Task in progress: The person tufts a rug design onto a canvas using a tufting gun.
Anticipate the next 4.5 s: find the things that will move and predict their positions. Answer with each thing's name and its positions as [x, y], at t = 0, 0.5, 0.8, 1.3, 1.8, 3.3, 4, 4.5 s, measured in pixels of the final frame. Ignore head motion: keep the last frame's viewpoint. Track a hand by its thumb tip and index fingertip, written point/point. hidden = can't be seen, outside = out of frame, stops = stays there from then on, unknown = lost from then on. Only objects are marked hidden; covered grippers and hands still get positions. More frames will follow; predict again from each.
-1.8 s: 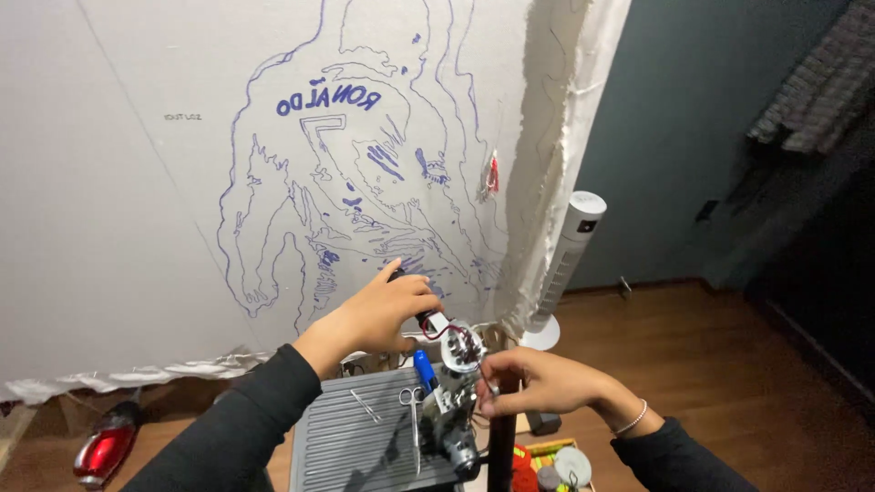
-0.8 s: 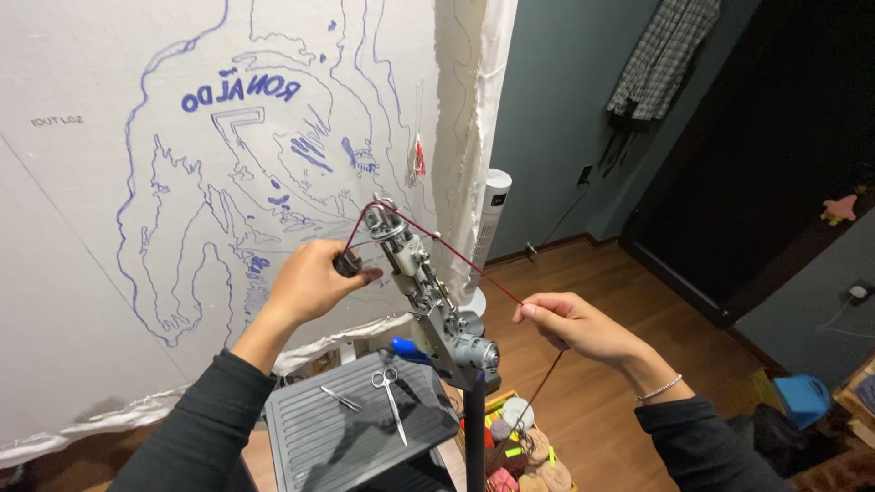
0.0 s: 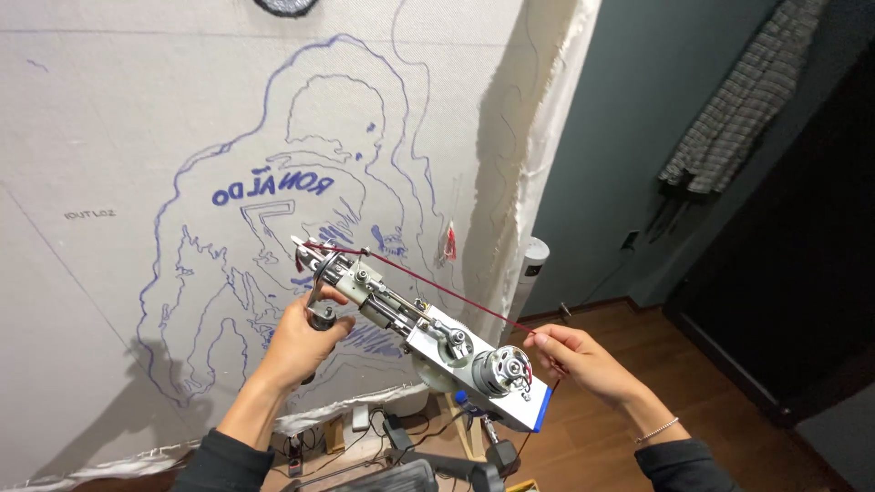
tufting gun: [435, 338] [445, 296] [439, 275] [490, 278] [539, 269] [443, 33] [405, 52] [381, 98]
dark red yarn strand: [506, 321] [389, 243] [384, 310] [389, 283] [437, 262] [335, 113] [313, 138] [308, 189]
left hand: [352, 322]/[345, 306] [352, 287]/[351, 273] [347, 283]/[348, 262] [394, 264]/[398, 275] [441, 249]/[447, 265] [344, 60]/[353, 92] [303, 86]/[320, 104] [287, 142]/[294, 152]
right hand: [540, 338]/[527, 348] [520, 312]/[503, 313] [549, 294]/[505, 312] [516, 345]/[527, 358] [576, 334]/[583, 330] [508, 75]/[484, 108] [474, 63]/[448, 103] [458, 100]/[444, 141]

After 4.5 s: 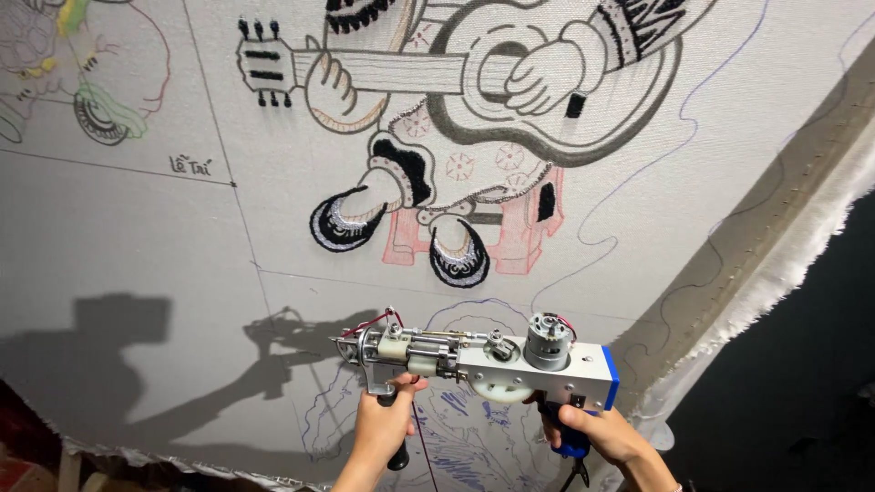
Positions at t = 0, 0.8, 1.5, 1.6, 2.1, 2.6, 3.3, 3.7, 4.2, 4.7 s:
tufting gun: [495, 364] [507, 368] [588, 377] [593, 376] [610, 404] [618, 406] [622, 400] [631, 394] [631, 382] [629, 380]
dark red yarn strand: [417, 417] [416, 420] [470, 391] [476, 389] [504, 378] [517, 375] [514, 366] [516, 360] stops
left hand: [411, 382]/[415, 379] [414, 382]/[419, 373] [491, 355]/[494, 362] [500, 351]/[500, 362] [526, 358]/[520, 367] [527, 354]/[534, 359] [533, 346]/[536, 355] [537, 333]/[534, 347] [539, 329]/[542, 336] [537, 330]/[541, 334]
right hand: [561, 407]/[543, 414] [572, 416]/[543, 413] [656, 467]/[601, 442] [659, 468]/[604, 444] [645, 488]/[620, 469] outside/[630, 481] outside/[628, 480] outside/[622, 471] [623, 484]/[618, 461] [619, 485]/[612, 454]

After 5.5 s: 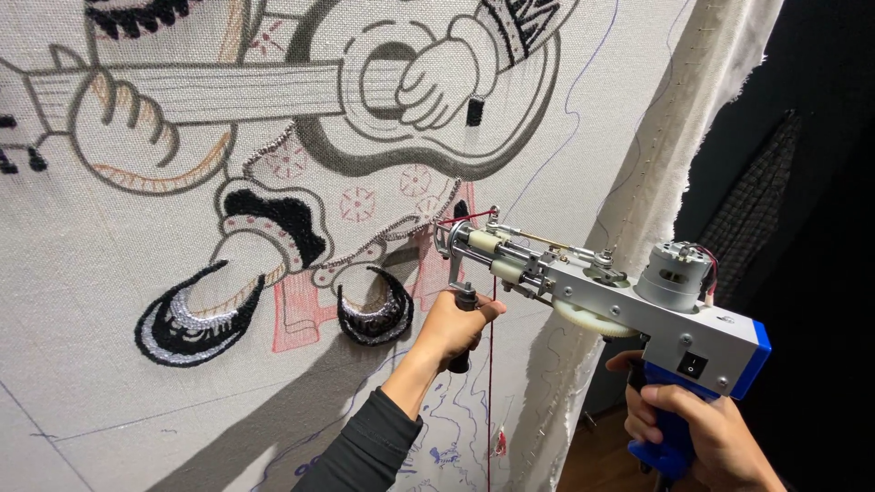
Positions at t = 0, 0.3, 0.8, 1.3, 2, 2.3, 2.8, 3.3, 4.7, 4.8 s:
left hand: [502, 307]/[497, 315] [505, 301]/[498, 312] [505, 297]/[496, 309] [505, 291]/[495, 306] [505, 292]/[500, 303] stops

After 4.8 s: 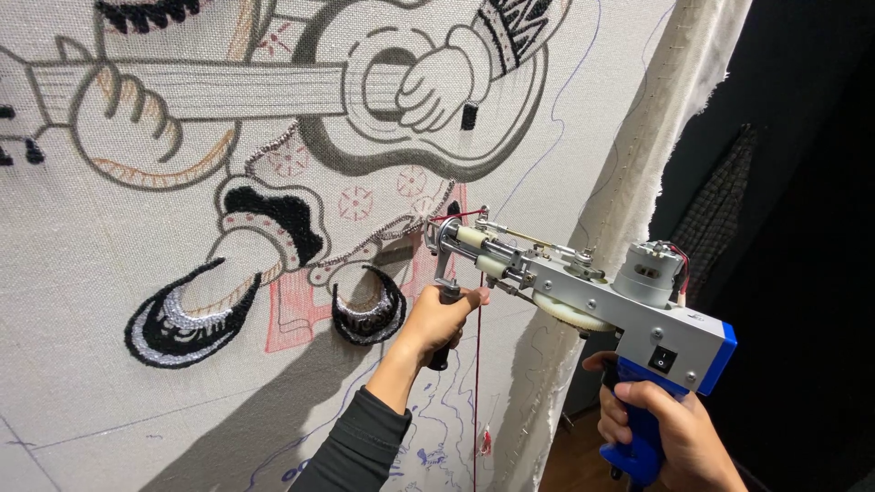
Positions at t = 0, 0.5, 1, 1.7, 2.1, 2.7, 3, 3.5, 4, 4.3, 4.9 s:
tufting gun: [581, 295] [581, 294] [582, 294] [581, 294] [568, 293] [516, 291] [519, 295] [521, 289] [524, 282] [523, 279] [611, 317]
dark red yarn strand: [479, 335] [479, 333] [479, 334] [478, 333] [474, 330] [454, 321] [455, 319] [457, 321] [462, 313] [439, 320] [492, 341]
left hand: [485, 293]/[484, 304] [484, 292]/[483, 305] [486, 291]/[483, 302] [485, 293]/[482, 301] [478, 288]/[478, 296] [456, 277]/[447, 279] [460, 277]/[447, 280] [462, 270]/[447, 275] [462, 267]/[454, 270] [463, 265]/[456, 272] [500, 297]/[504, 304]
right hand: [622, 384]/[592, 368] [621, 381]/[593, 368] [621, 383]/[593, 366] [620, 384]/[593, 368] [606, 383]/[581, 369] [530, 378]/[519, 357] [530, 376]/[522, 371] [532, 372]/[525, 369] [538, 370]/[525, 362] [536, 365]/[524, 356] [641, 422]/[614, 390]

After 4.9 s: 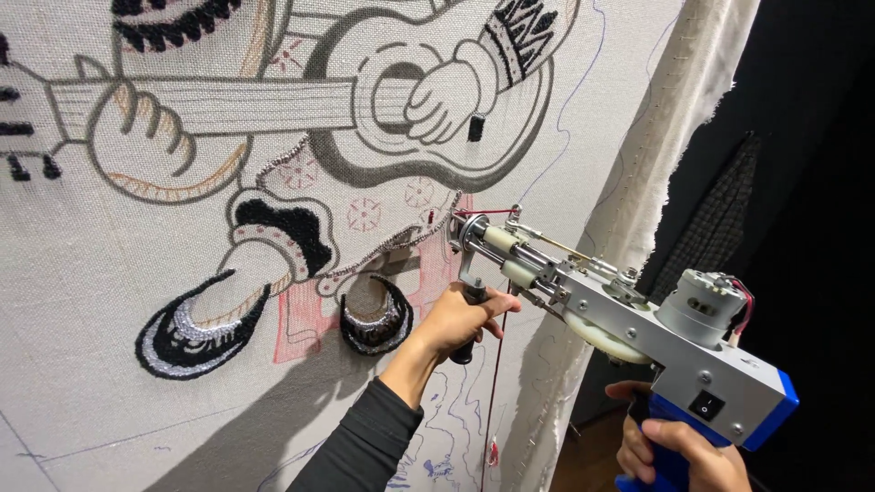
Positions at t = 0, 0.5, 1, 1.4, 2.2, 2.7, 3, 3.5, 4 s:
tufting gun: [618, 321] [603, 320] [589, 315] [589, 316] [587, 316] [589, 313] [588, 312] [587, 313] [580, 307]
dark red yarn strand: [500, 344] [494, 346] [484, 349] [483, 349] [478, 350] stops
left hand: [508, 301]/[512, 308] [500, 304]/[506, 309] [494, 306]/[497, 315] [494, 312]/[496, 322] [498, 304]/[494, 322] stops
right hand: [648, 426]/[621, 394] [637, 417]/[608, 393] [622, 406]/[601, 384] [620, 405]/[601, 384] [623, 408]/[603, 379] [625, 407]/[605, 375] [623, 405]/[605, 375] [622, 405]/[602, 374] [616, 396]/[600, 369]

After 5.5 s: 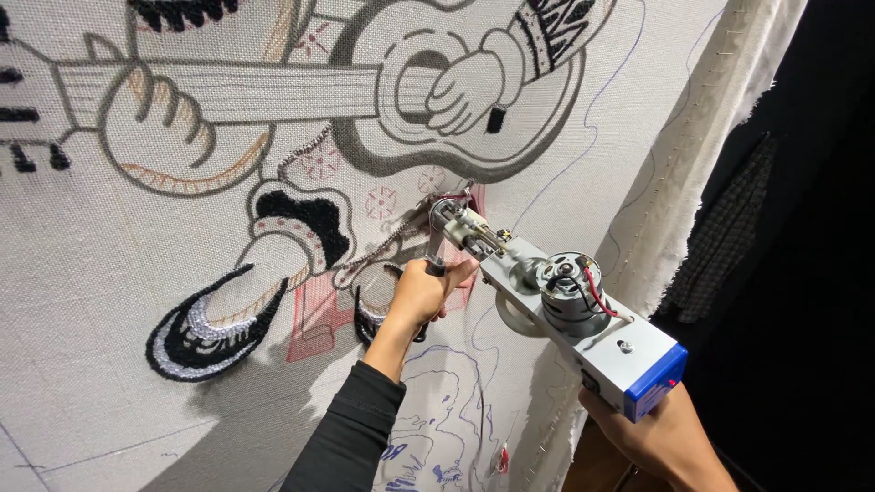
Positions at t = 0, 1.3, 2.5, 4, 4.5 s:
tufting gun: [536, 290] [649, 338] [605, 326] [590, 316] [579, 310]
dark red yarn strand: [468, 335] [539, 334] [491, 349] [478, 352] [475, 344]
left hand: [474, 264]/[466, 275] [453, 238]/[444, 233] [497, 320]/[503, 326] [489, 326]/[487, 334] [477, 314]/[482, 319]
right hand: [581, 392]/[592, 368] [714, 413]/[648, 396] [631, 440]/[597, 405] [619, 425]/[583, 396] [602, 412]/[566, 389]

